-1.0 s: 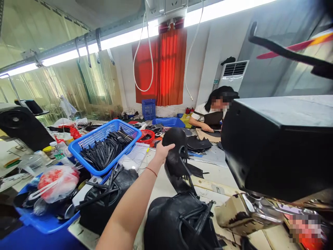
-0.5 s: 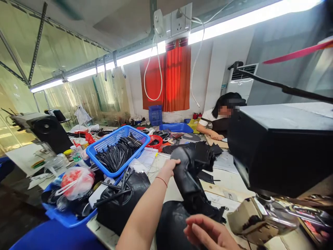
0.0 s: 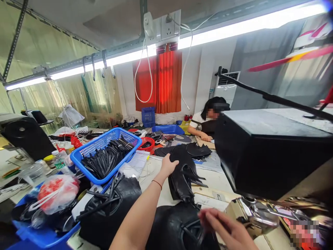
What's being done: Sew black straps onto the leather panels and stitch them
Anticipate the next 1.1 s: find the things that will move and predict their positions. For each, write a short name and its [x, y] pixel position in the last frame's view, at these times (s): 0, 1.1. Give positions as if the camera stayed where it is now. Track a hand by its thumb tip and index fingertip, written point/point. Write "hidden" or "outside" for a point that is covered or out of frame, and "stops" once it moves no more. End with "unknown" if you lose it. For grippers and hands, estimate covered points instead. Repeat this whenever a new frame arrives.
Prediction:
black leather panel with straps: [182, 170] [170, 181]
left hand: [179, 158]/[176, 156] [158, 191]/[147, 180]

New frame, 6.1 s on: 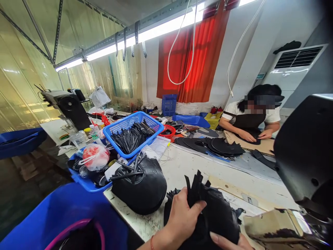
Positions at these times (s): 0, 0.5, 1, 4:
stack of black leather panels with straps: [208, 217] [208, 219] [221, 232] [187, 157]
left hand: [203, 201]/[200, 196] [201, 197]/[194, 192] [212, 221]/[188, 186] [118, 205]/[116, 201]

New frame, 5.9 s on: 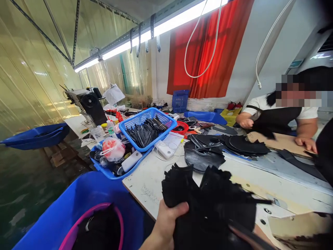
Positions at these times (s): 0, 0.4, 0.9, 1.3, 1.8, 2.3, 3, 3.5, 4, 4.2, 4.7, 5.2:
thick stack of black leather panels with straps: [211, 210] [206, 219] [201, 220] [204, 220] [202, 221] [202, 216] [206, 222] [200, 220] stops
left hand: [190, 204]/[187, 195] [197, 210]/[192, 202] [201, 220]/[195, 205] [201, 221]/[194, 206] [194, 212]/[189, 202] [190, 205]/[184, 203] [183, 208]/[164, 189] [199, 189]/[198, 186] [198, 190]/[197, 185] [195, 189]/[196, 186] [193, 189]/[195, 187] [193, 187]/[190, 180]
right hand: [223, 213]/[217, 208] [221, 217]/[231, 185] [204, 225]/[191, 209] [211, 222]/[200, 213] [201, 206]/[196, 198] [200, 197]/[199, 196] [200, 198]/[202, 194] [194, 195]/[191, 189] [200, 190]/[198, 189] [199, 188]/[195, 188] [199, 188]/[196, 190] [194, 189]/[191, 185]

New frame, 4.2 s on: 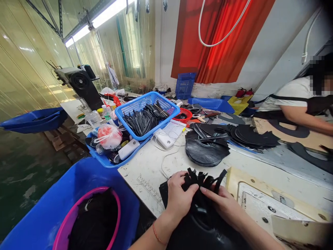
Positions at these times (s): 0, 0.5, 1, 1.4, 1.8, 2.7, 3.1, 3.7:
thick stack of black leather panels with straps: [199, 214] [197, 214] [198, 215] [197, 213] [197, 214] [198, 213] [201, 214] [204, 206]
left hand: [196, 185]/[197, 182] [193, 184]/[195, 183] [193, 182]/[190, 174] [192, 182]/[191, 175] [191, 181]/[190, 175] [196, 186]/[191, 176] [211, 194]/[209, 183] [191, 184]/[192, 187]
right hand: [201, 186]/[196, 183] [200, 185]/[196, 186] [195, 186]/[192, 180] [203, 191]/[193, 178] [199, 184]/[191, 178] [197, 185]/[193, 178] [201, 197]/[203, 174] [232, 208]/[238, 192]

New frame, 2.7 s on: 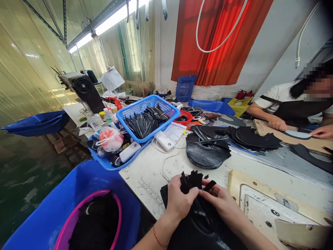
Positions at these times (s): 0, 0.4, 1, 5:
thick stack of black leather panels with straps: [200, 217] [203, 217] [205, 208] hidden
left hand: [197, 188]/[192, 178] [212, 197]/[210, 186] [192, 186]/[193, 190] unknown
right hand: [198, 188]/[194, 181] [202, 200]/[204, 177] [234, 211]/[241, 195] unknown

